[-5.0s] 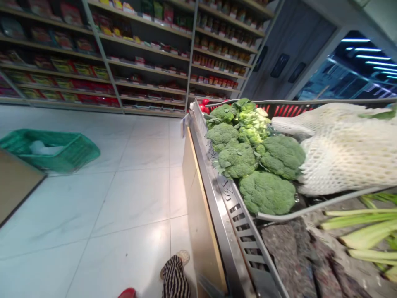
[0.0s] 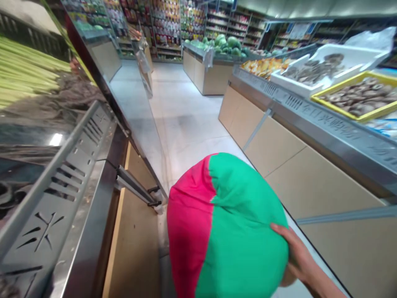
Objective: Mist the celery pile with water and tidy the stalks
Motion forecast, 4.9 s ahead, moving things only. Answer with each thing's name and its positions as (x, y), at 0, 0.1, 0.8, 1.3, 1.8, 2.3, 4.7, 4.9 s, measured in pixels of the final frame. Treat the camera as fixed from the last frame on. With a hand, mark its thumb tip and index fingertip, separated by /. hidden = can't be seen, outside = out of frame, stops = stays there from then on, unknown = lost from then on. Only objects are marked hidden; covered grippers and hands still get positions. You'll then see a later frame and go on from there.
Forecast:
pink and green cushion: (225, 228) (262, 236) (268, 243) (271, 247) (270, 248) (268, 247) hidden hidden
right hand: (273, 224)/(264, 215) (317, 235)/(305, 226) unknown

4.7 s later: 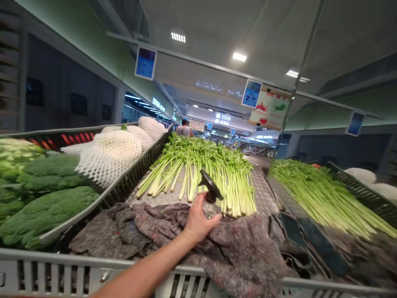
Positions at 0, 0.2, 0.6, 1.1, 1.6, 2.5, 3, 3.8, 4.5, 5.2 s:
clear spray bottle with black trigger: (210, 203) (213, 203) (238, 206) (241, 201) (233, 192) (227, 200) (207, 186) (202, 199) (220, 200) (231, 200)
left hand: (219, 214)/(212, 195) (219, 213)/(213, 195) (240, 223)/(238, 191) (198, 185)/(191, 176) (182, 179)/(181, 176) (177, 170)/(170, 163) (172, 168)/(165, 162) (172, 181)/(173, 182) (172, 180)/(169, 170) (186, 175)/(182, 168)

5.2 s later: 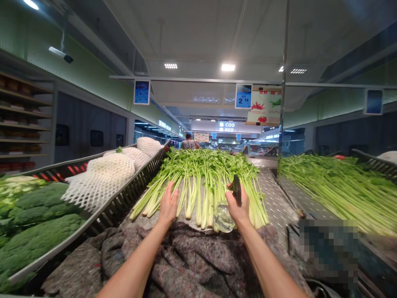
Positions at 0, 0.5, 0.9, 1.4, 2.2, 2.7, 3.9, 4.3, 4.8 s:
clear spray bottle with black trigger: (227, 213) (240, 206) (236, 208) (233, 210) (234, 207) (228, 210) (210, 214) stops
left hand: (176, 189)/(175, 182) (185, 192)/(179, 182) (177, 188)/(174, 179) (184, 191)/(182, 181) (185, 193)/(180, 186) (183, 190)/(179, 182) (182, 192)/(182, 187) (186, 195)/(185, 190) (196, 200)/(193, 190)
right hand: (228, 191)/(228, 186) (244, 186)/(245, 182) (239, 188)/(242, 183) (236, 189)/(238, 185) (239, 188)/(240, 183) (231, 190)/(232, 184) (212, 194)/(212, 188) stops

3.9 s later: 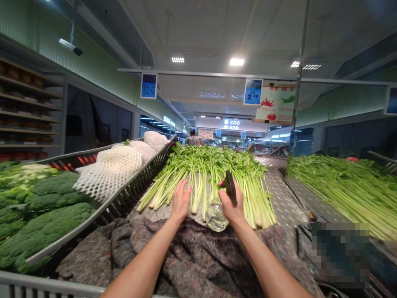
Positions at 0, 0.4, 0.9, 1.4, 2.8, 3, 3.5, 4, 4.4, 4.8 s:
clear spray bottle with black trigger: (219, 210) (219, 211) (218, 212) (210, 213) (183, 202) (184, 203) (190, 205) (193, 209) (197, 212) (199, 214)
left hand: (189, 187)/(189, 182) (193, 190)/(192, 185) (204, 196)/(200, 185) (218, 211)/(213, 189) (186, 189)/(186, 178) (188, 190)/(188, 180) (193, 193)/(194, 181) (197, 195)/(199, 184) (202, 200)/(205, 186) (205, 201)/(208, 189)
right hand: (222, 191)/(221, 185) (221, 192)/(222, 183) (220, 190)/(221, 183) (202, 200)/(208, 183) (236, 192)/(234, 189) (240, 192)/(238, 189) (245, 191)/(244, 189) (249, 193)/(248, 190) (247, 194)/(246, 191) (246, 195)/(244, 192)

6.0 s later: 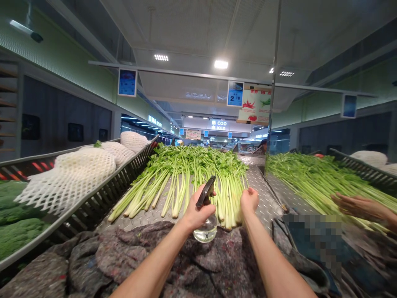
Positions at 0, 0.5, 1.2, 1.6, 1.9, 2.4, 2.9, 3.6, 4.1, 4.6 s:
clear spray bottle with black trigger: (205, 220) (204, 224) (196, 215) (188, 210) (189, 211) (168, 209) (168, 208) (169, 209) (179, 214) (182, 215)
left hand: (212, 206)/(216, 192) (211, 210)/(216, 196) (202, 200)/(203, 188) (193, 193)/(191, 183) (193, 194)/(193, 185) (174, 191)/(174, 181) (174, 193)/(173, 181) (175, 193)/(174, 182) (184, 200)/(186, 187) (186, 201)/(189, 189)
right hand: (247, 190)/(249, 188) (243, 191)/(245, 188) (235, 192)/(237, 188) (234, 192)/(235, 188) (233, 192)/(234, 188) (231, 192)/(231, 188) (229, 194)/(229, 191) stops

